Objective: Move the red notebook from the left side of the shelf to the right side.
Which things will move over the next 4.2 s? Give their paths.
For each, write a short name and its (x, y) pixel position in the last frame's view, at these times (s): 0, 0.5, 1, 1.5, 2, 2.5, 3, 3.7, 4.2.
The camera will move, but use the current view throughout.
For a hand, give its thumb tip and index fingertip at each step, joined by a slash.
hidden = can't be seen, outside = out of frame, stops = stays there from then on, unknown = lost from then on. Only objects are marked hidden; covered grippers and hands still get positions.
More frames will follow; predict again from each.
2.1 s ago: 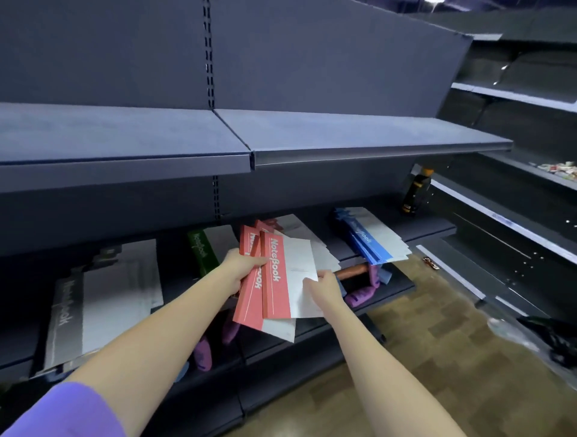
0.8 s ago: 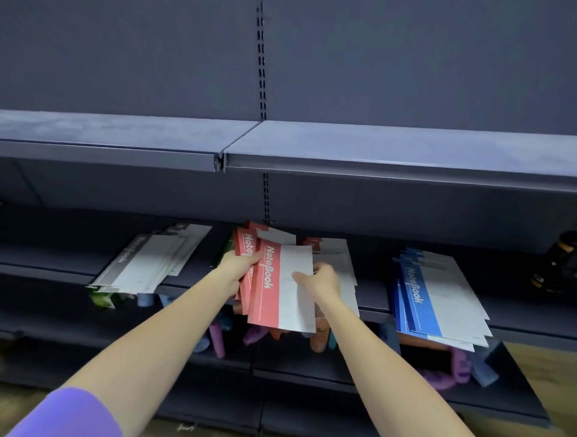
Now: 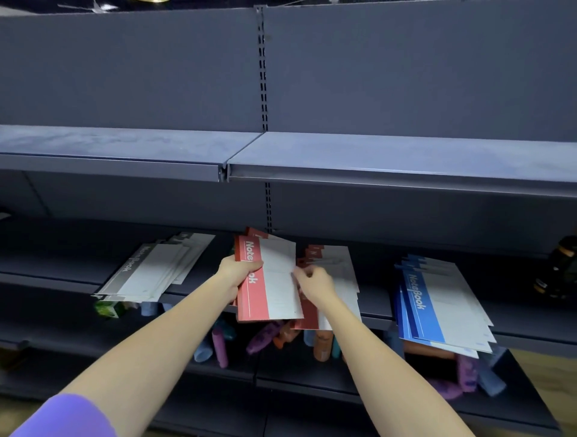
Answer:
bunch of red notebooks: (269, 278) (261, 272) (284, 269) (317, 293) (326, 287) stops
left hand: (264, 266)/(257, 264) (253, 265)/(248, 262) (272, 265)/(268, 258) (264, 271)/(267, 265) (224, 277)/(229, 273) (53, 304)/(68, 295) outside outside outside
right hand: (294, 269)/(302, 274) (341, 290)/(348, 284) (300, 272)/(313, 272) (337, 291)/(345, 278) (259, 287)/(262, 274) (101, 303)/(113, 286) outside outside outside

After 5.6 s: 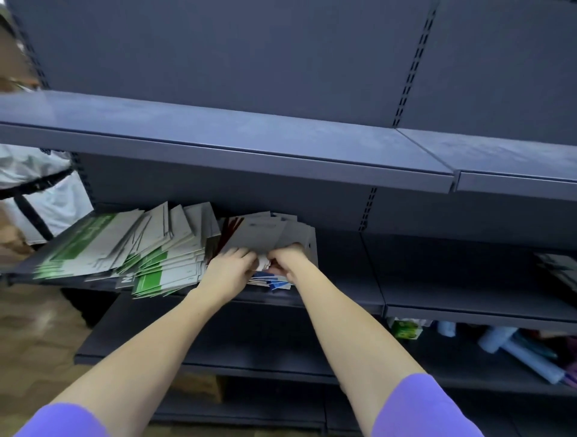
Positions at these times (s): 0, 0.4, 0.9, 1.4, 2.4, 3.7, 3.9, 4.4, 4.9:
bunch of red notebooks: (255, 238) (274, 252) (308, 263) (376, 293) outside outside outside outside outside
left hand: (247, 277)/(250, 270) (278, 290)/(270, 267) (278, 273)/(277, 254) (349, 284)/(346, 260) outside outside outside outside outside
right hand: (269, 262)/(270, 256) (286, 262)/(288, 263) (325, 277)/(327, 267) (382, 317)/(388, 305) outside outside outside outside outside

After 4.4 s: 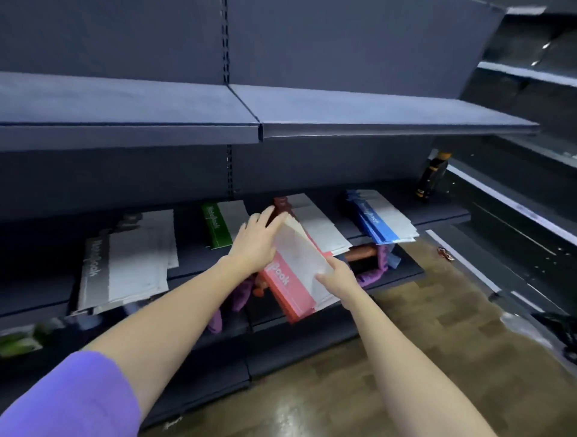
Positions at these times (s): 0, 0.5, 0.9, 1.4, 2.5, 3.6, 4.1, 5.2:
bunch of red notebooks: (296, 268) (290, 246) (292, 245) (302, 235) (315, 239) (317, 238) (319, 234) (321, 230)
left hand: (270, 245)/(282, 212) (275, 236)/(242, 222) (275, 230)/(270, 226) (272, 226)/(264, 220) (279, 231)/(269, 227) (281, 230)/(268, 224) (281, 225)/(269, 219) (286, 220)/(269, 216)
right hand: (316, 275)/(319, 261) (311, 262)/(307, 247) (310, 258)/(319, 255) (324, 231)/(330, 227) (337, 235)/(338, 230) (332, 232)/(336, 225) (332, 222)/(331, 220) (322, 219)/(323, 222)

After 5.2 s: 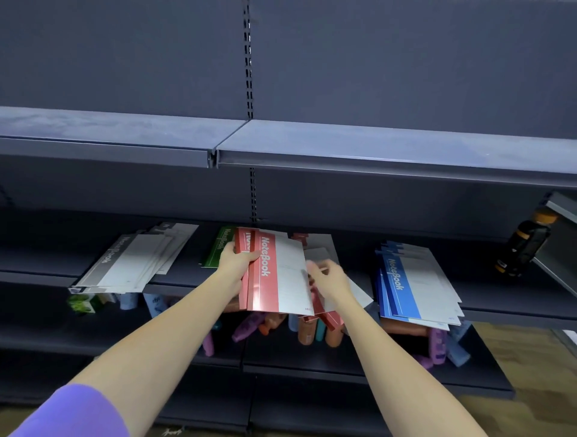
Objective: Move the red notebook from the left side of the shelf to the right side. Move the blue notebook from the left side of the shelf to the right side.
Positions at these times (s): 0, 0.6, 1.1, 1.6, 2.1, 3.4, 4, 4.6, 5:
bunch of red notebooks: (275, 272) (269, 268) (308, 276) (315, 280) (306, 276) (315, 271) stops
left hand: (261, 254)/(248, 246) (254, 253)/(248, 246) (280, 263)/(277, 254) (277, 271)/(276, 263) (264, 277)/(267, 269) (55, 303)/(69, 290) outside outside outside
right hand: (307, 264)/(314, 268) (343, 280)/(346, 271) (329, 273)/(336, 266) (336, 281)/(347, 275) (318, 283)/(327, 275) (93, 306)/(109, 289) outside outside outside

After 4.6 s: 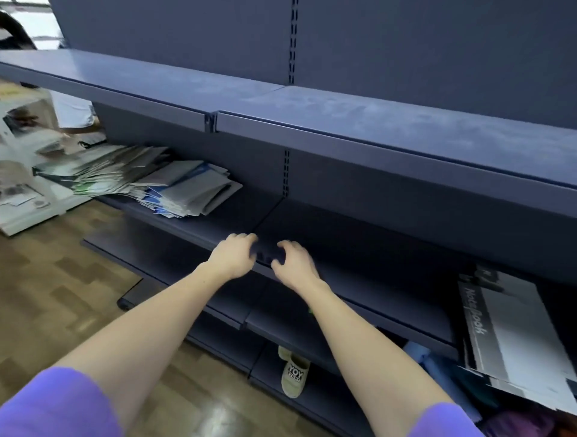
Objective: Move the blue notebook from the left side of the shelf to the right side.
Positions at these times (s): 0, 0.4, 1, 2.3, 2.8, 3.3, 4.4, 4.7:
bunch of blue notebooks: hidden hidden hidden (166, 183) (172, 194) (166, 219) outside outside
left hand: (250, 251)/(254, 235) (185, 228)/(195, 215) (146, 196)/(161, 182) (137, 194)/(154, 190) (142, 193)/(159, 189) (143, 212)/(156, 213) (246, 422)/(259, 394) (321, 428)/(321, 410)
right hand: (275, 260)/(280, 243) (207, 239)/(220, 226) (176, 203)/(183, 202) unknown

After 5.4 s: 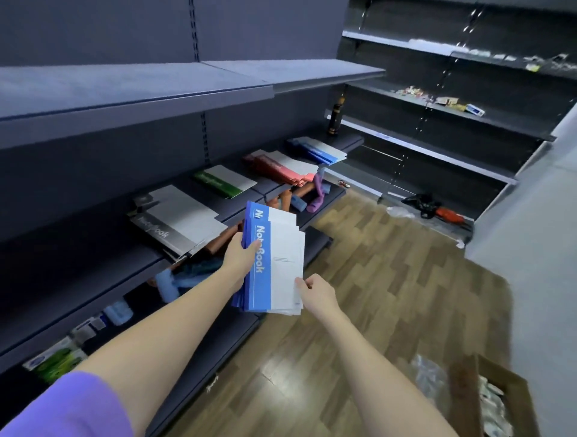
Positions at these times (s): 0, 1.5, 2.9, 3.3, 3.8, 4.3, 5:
bunch of blue notebooks: (273, 261) (319, 162) (333, 157) (332, 156) (332, 155) (335, 156) (329, 152)
left hand: (258, 239)/(255, 239) (304, 149)/(296, 156) (326, 149)/(320, 151) (327, 146)/(322, 150) (326, 146)/(322, 150) (327, 149)/(323, 152) (320, 146)/(321, 150)
right hand: (299, 278)/(305, 291) (353, 160)/(351, 159) (345, 160)/(343, 161) (350, 149)/(351, 151) (349, 158)/(347, 160) (349, 155)/(348, 157) (348, 151)/(347, 150)

